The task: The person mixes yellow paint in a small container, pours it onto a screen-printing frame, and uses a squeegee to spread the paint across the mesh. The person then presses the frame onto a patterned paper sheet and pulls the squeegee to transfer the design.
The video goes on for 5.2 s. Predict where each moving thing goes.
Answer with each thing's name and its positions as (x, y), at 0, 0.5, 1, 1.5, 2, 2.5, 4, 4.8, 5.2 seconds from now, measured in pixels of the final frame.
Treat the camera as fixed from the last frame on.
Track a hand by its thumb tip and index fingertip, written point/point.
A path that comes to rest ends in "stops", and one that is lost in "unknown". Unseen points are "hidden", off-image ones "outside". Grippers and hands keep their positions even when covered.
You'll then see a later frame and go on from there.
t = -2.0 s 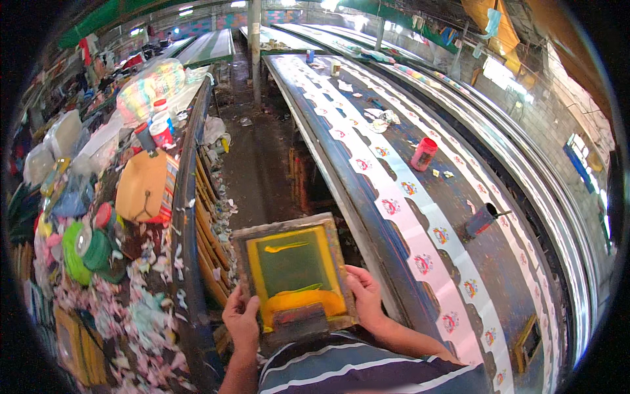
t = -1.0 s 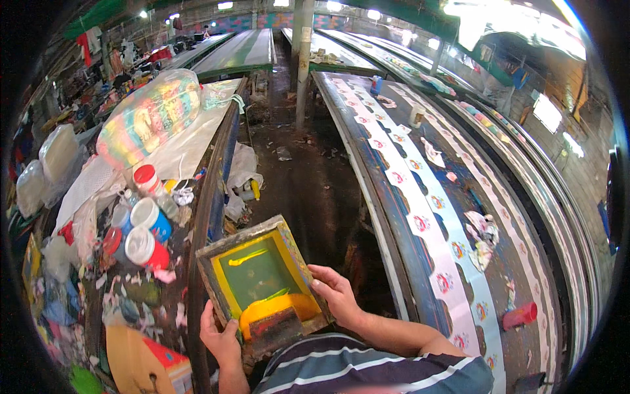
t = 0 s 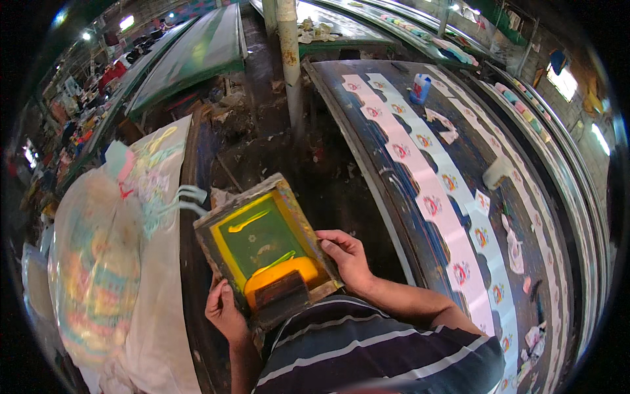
wooden screen-printing frame: (266, 250) (297, 124) (348, 92) (377, 58) (353, 93) stops
wooden squeegee: (282, 296) (289, 155) (332, 106) (359, 66) (332, 94) (333, 98) (350, 89) (341, 91) (337, 87)
left hand: (224, 287)/(226, 281) (260, 139)/(257, 132) (319, 92)/(325, 82) (357, 57)/(363, 51) (337, 86)/(340, 84) stops
right hand: (321, 242)/(314, 235) (336, 138)/(333, 133) (374, 114)/(373, 112) (386, 71)/(394, 71) (345, 106)/(357, 109) (346, 109)/(358, 112) (347, 94)/(352, 87) (336, 96)/(342, 89) (330, 92)/(339, 86)

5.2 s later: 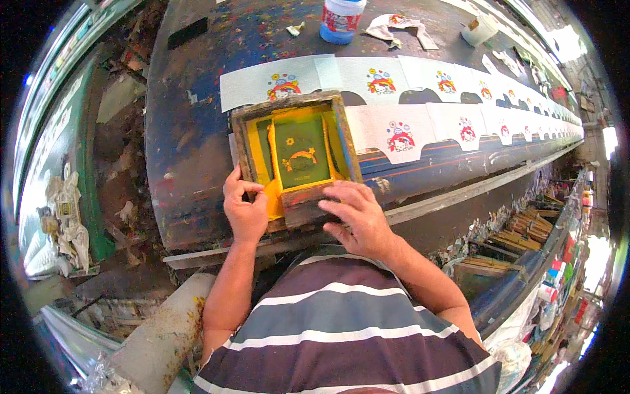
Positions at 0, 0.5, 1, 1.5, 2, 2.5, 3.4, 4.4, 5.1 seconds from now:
wooden screen-printing frame: (297, 160) (357, 142) (391, 140) (381, 141) (383, 141) (388, 141) (386, 140) (350, 133) (404, 133)
wooden squeegee: (309, 205) (369, 191) (401, 180) (408, 180) (412, 173) (398, 129) (411, 177) (348, 177) (411, 176)
left hand: (259, 190)/(257, 189) (314, 174)/(313, 173) (348, 165)/(347, 164) (346, 169)/(346, 168) (349, 169)/(351, 170) (355, 168)/(357, 168) (354, 165)/(355, 165) (312, 165)/(313, 165) (368, 163)/(371, 162)
right hand: (329, 223)/(324, 201) (405, 196)/(409, 176) (438, 188)/(438, 170) (419, 199)/(417, 184) (428, 184)/(417, 167) (412, 136)/(397, 124) (420, 198)/(417, 181) (491, 209)/(497, 202) (481, 197)/(485, 189)

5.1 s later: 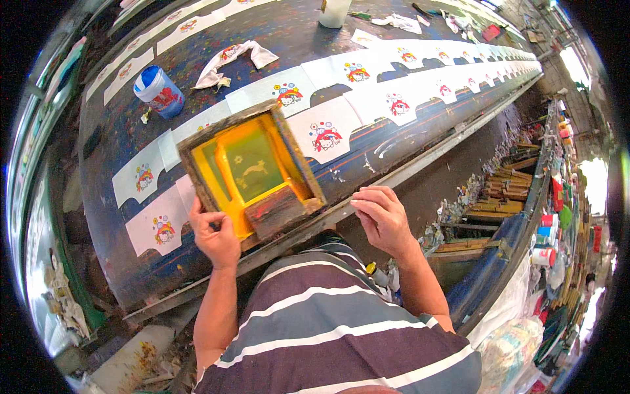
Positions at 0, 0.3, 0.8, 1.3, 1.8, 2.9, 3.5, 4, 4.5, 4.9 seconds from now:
wooden screen-printing frame: (252, 172) (306, 147) (312, 147) (316, 148) (318, 147) (321, 147) (369, 116) (389, 110) (378, 117) (380, 117)
wooden squeegee: (275, 212) (329, 181) (345, 171) (342, 166) (342, 158) (345, 177) (390, 149) (407, 139) (416, 133) (414, 131)
left hand: (223, 216)/(220, 216) (278, 184)/(276, 183) (287, 185)/(284, 184) (293, 185)/(291, 184) (297, 184)/(297, 185) (297, 183)/(296, 179) (342, 150)/(344, 148) (364, 144)/(364, 142) stops
right hand: (358, 211)/(354, 202) (387, 184)/(383, 176) (369, 193)/(363, 182) (357, 172)/(338, 160) (358, 167)/(340, 156) (359, 195)/(343, 178) (418, 151)/(417, 133) (438, 141)/(435, 126) (430, 147)/(421, 136) (425, 135)/(411, 125)

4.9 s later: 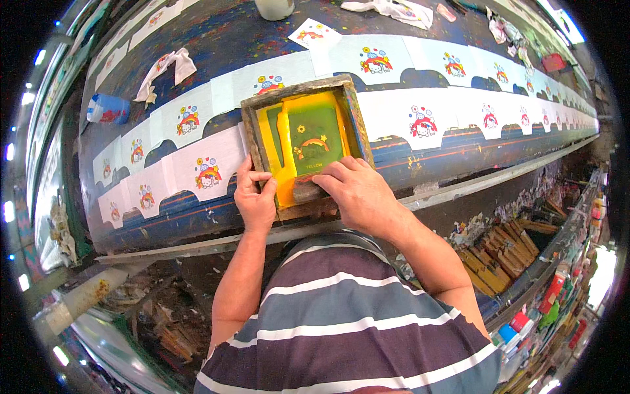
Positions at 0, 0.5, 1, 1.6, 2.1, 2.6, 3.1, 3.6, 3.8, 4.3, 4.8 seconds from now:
wooden screen-printing frame: (307, 146) (312, 148) (312, 147) (308, 146) (394, 127) (413, 126) (398, 125) (406, 126) stops
wooden squeegee: (318, 187) (315, 132) (316, 161) (323, 193) (404, 172) (421, 168) (426, 165) (426, 137) (417, 102) (426, 144) (433, 166)
left hand: (271, 179)/(268, 177) (272, 173)/(272, 167) (274, 173)/(275, 172) (274, 175)/(271, 166) (355, 153)/(354, 149) (367, 153)/(366, 147) (363, 153)/(363, 150) (372, 152)/(373, 150) (376, 152)/(378, 151) (381, 153)/(382, 153) (375, 154)/(378, 152)
right hand: (334, 197)/(318, 179) (334, 140)/(312, 124) (335, 174)/(312, 159) (360, 194)/(363, 174) (440, 179)/(443, 163) (456, 179)/(462, 164) (430, 172)/(422, 159) (436, 147)/(423, 132) (434, 108)/(416, 92) (439, 158)/(424, 143) (450, 179)/(454, 160)

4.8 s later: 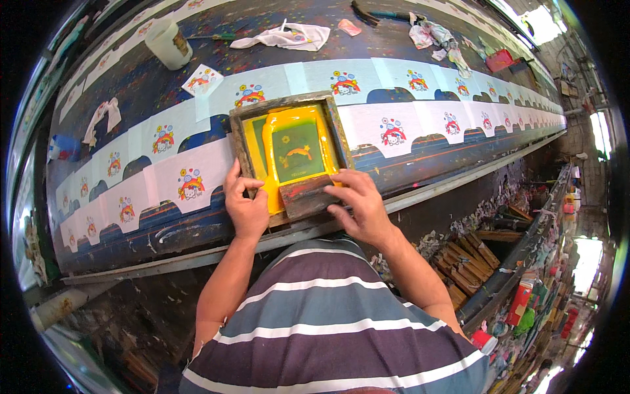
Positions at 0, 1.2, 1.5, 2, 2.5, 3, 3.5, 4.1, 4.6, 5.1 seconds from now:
wooden screen-printing frame: (292, 158) (370, 137) (372, 137) (377, 138) (381, 139) (383, 138) (398, 134) (442, 126) (429, 128) (431, 128)
wooden squeegee: (307, 197) (404, 170) (404, 167) (403, 163) (385, 111) (402, 168) (409, 170) (450, 156) (461, 155) (464, 154)
left hand: (258, 188)/(258, 186) (340, 166)/(340, 163) (342, 167)/(343, 165) (346, 167)/(348, 167) (351, 165)/(354, 166) (354, 163)/(356, 161) (361, 160)/(365, 160) (413, 148)/(416, 145) (411, 153)/(414, 149) (412, 153)/(416, 151)
right hand: (334, 208)/(330, 188) (414, 191)/(417, 175) (409, 178)/(401, 165) (411, 174)/(402, 159) (400, 116)/(384, 106) (412, 177)/(400, 163) (437, 169)/(440, 152) (471, 162)/(474, 148) (467, 169)/(465, 159) (469, 159)/(463, 150)

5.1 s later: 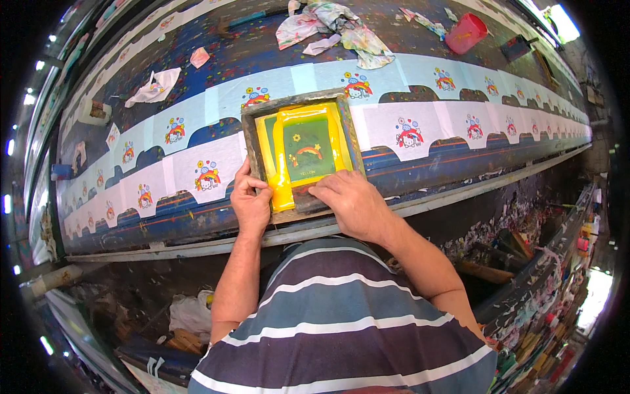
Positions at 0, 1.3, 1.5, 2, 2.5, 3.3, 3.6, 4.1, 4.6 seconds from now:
wooden screen-printing frame: (303, 153) (309, 154) (304, 154) (381, 137) (400, 138) (395, 137) (399, 139) stops
wooden squeegee: (317, 196) (316, 197) (319, 196) (393, 179) (409, 176) (421, 169) (420, 171) (405, 105) (416, 171)
left hand: (268, 188)/(264, 187) (274, 182)/(273, 184) (271, 181)/(269, 183) (342, 165)/(344, 165) (357, 163)/(358, 161) (362, 163)/(363, 164) (363, 165)/(365, 166) (366, 164)/(369, 165) (369, 164)/(371, 166)
right hand: (329, 204)/(315, 190) (329, 214)/(313, 197) (346, 203)/(344, 184) (424, 185)/(429, 167) (443, 185)/(446, 168) (432, 174)/(420, 161) (430, 180)/(419, 167) (416, 112)/(402, 99) (426, 182)/(414, 168)

